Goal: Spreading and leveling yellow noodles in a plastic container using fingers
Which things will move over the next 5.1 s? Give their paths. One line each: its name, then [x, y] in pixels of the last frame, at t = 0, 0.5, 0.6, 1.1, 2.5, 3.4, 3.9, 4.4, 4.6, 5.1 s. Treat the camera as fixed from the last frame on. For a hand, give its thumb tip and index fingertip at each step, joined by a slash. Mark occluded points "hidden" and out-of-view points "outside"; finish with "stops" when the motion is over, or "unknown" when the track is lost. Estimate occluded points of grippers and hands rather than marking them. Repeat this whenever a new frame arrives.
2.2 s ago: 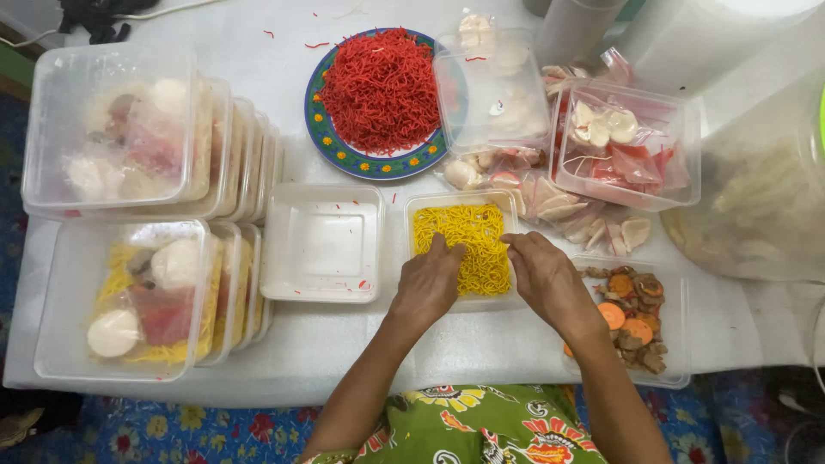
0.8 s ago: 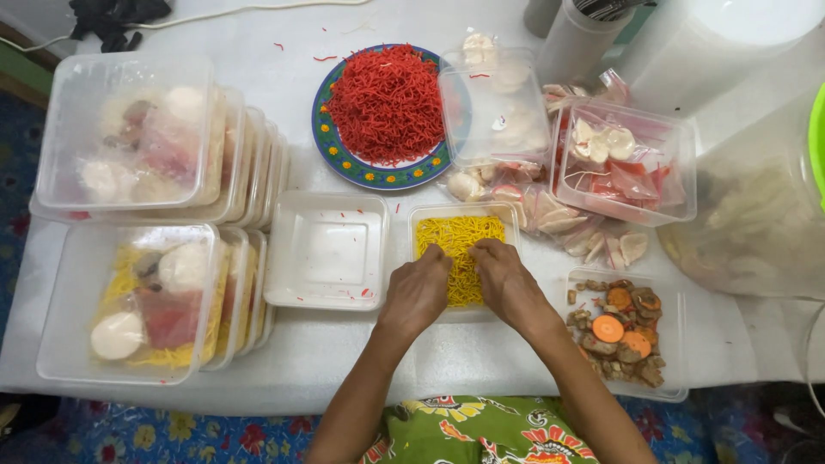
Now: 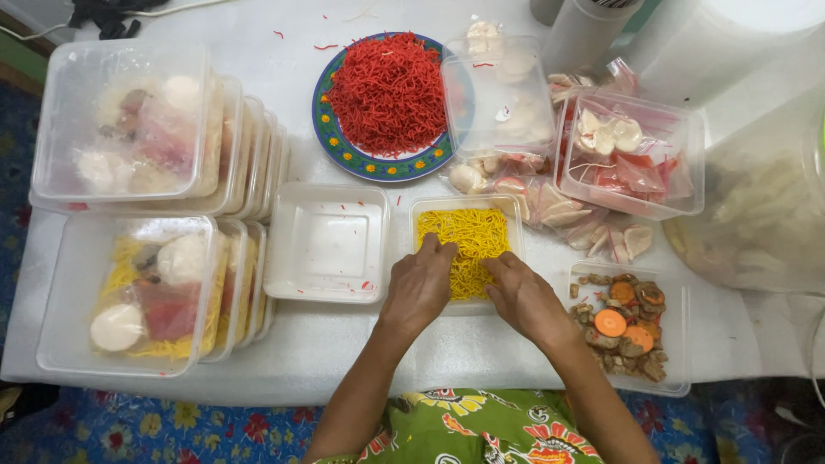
left hand: [435, 273]/[452, 259] [433, 282]/[448, 272] [430, 283]/[440, 274] [435, 292]/[445, 283] [439, 282]/[446, 277] [437, 250]/[439, 233] [444, 246]/[450, 228] [443, 245]/[446, 235] [440, 262]/[441, 243] [441, 258]/[442, 241]
right hand: [490, 288]/[484, 265] [481, 275]/[467, 256] [481, 276]/[472, 262] [478, 291]/[472, 268] [481, 283]/[471, 271] [475, 254]/[468, 217] [477, 250]/[472, 223] [486, 242]/[477, 229] [479, 268]/[469, 238] [478, 259]/[470, 230]

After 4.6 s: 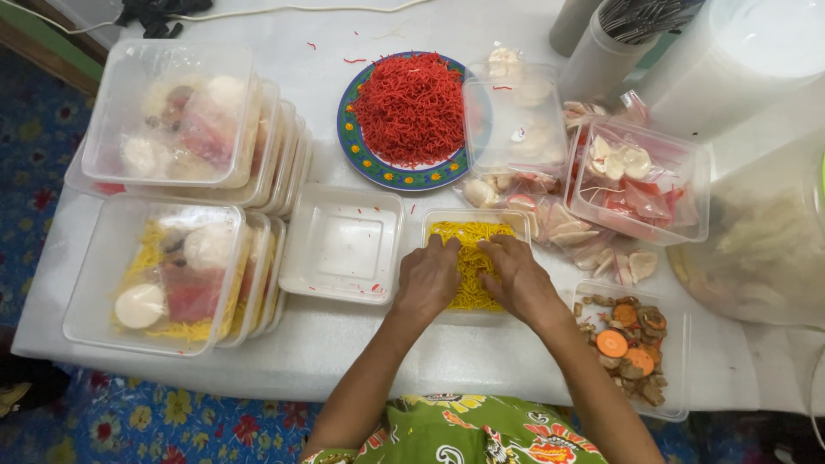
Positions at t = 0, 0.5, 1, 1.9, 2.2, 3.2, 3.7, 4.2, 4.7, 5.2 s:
left hand: [451, 269]/[453, 251] [452, 264]/[454, 248] [445, 269]/[450, 260] [453, 276]/[458, 262] [450, 269]/[454, 249] [455, 281]/[459, 270] [434, 284]/[442, 272] [454, 269]/[459, 247] [453, 262]/[455, 251] [450, 279]/[455, 264]
right hand: [487, 278]/[479, 248] [487, 268]/[481, 240] [479, 270]/[472, 255] [478, 287]/[470, 259] [483, 270]/[478, 254] [479, 293]/[472, 268] [487, 300]/[487, 264] [490, 277]/[482, 251] [483, 251]/[483, 228] [484, 272]/[480, 250]

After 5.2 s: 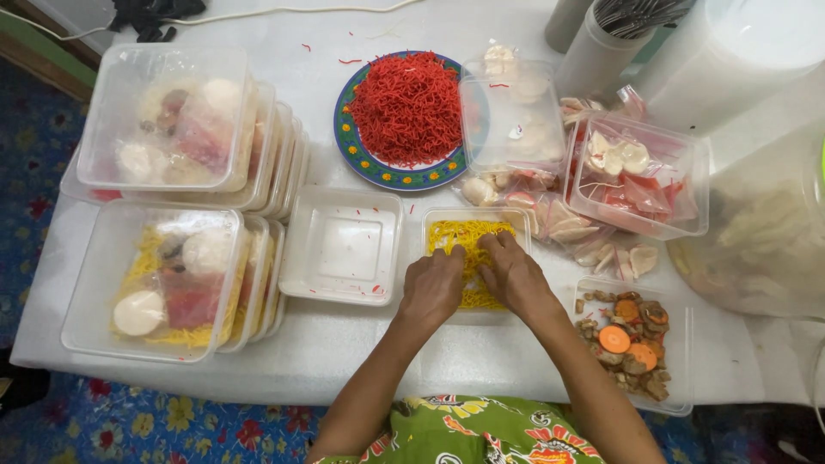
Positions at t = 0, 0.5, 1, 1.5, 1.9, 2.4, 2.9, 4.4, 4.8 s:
left hand: [451, 277]/[456, 261] [449, 283]/[453, 272] [450, 264]/[456, 248] [450, 262]/[455, 247] [450, 262]/[462, 247] [445, 266]/[460, 254] [478, 268]/[495, 253] [452, 273]/[471, 256] [460, 263]/[478, 239]
right hand: [485, 269]/[480, 247] [488, 297]/[484, 259] [478, 264]/[468, 249] [489, 271]/[478, 243] [494, 253]/[475, 238] [506, 257]/[491, 239] [526, 261]/[508, 238] [504, 257]/[485, 237] [538, 253]/[519, 235]

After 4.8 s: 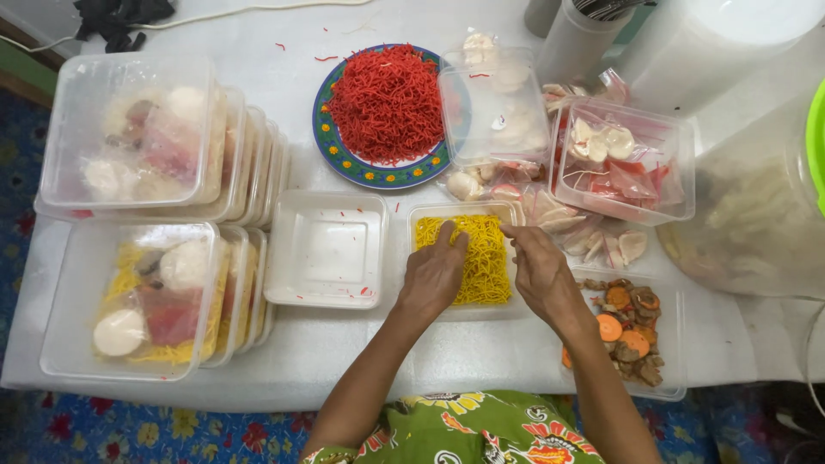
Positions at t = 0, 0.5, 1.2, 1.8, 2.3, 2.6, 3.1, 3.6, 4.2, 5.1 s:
left hand: [446, 262]/[463, 237] [463, 273]/[484, 257] [416, 304]/[430, 298] [425, 280]/[442, 263] [428, 267]/[448, 243] [427, 258]/[440, 232] [435, 260]/[451, 234] [447, 266]/[465, 235] [444, 271]/[464, 241] [426, 279]/[439, 258]
right hand: [523, 248]/[503, 231] [523, 253]/[502, 236] [494, 272]/[475, 263] [487, 261]/[470, 248] [479, 245]/[460, 227] [485, 245]/[469, 222] [485, 249]/[467, 233] [509, 259]/[489, 243] [511, 267]/[493, 248] [460, 263]/[458, 237]

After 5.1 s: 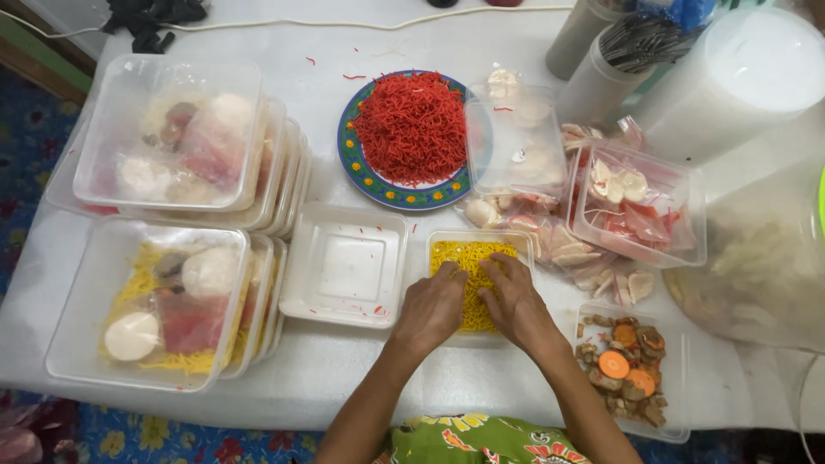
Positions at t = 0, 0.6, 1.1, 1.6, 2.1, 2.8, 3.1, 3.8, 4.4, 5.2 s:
left hand: [451, 303]/[463, 284] [456, 300]/[467, 287] [454, 304]/[470, 285] [448, 318]/[465, 301] [448, 314]/[463, 299] [466, 299]/[461, 285] [454, 298]/[463, 289] [463, 290]/[464, 275] [460, 298]/[461, 284] [463, 301]/[465, 282]
right hand: [483, 290]/[482, 264] [482, 286]/[479, 259] [478, 287]/[482, 263] [475, 295]/[478, 266] [477, 293]/[480, 262] [489, 301]/[485, 273] [499, 287]/[490, 276] [488, 290]/[482, 262] [486, 298]/[480, 270] [495, 298]/[488, 283]

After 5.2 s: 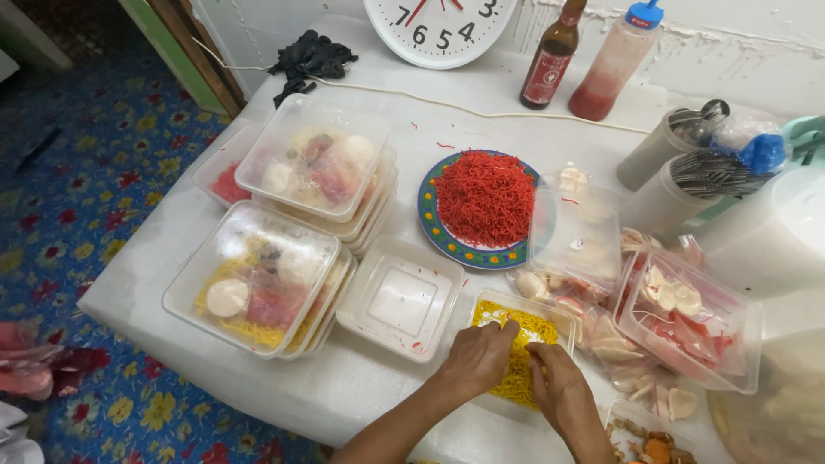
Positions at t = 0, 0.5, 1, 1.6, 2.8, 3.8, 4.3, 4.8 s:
left hand: [501, 356]/[506, 339] [505, 355]/[510, 340] [511, 338]/[518, 327] [499, 334]/[506, 325] [511, 345]/[518, 319] [512, 334]/[515, 327] [513, 335]/[517, 327] [496, 347]/[501, 333]
right hand: [531, 364]/[528, 348] [536, 363]/[533, 351] [541, 349]/[536, 335] [532, 351]/[531, 333] [535, 366]/[539, 334] [535, 345]/[533, 332] [538, 345]/[536, 335] [533, 353]/[531, 337]

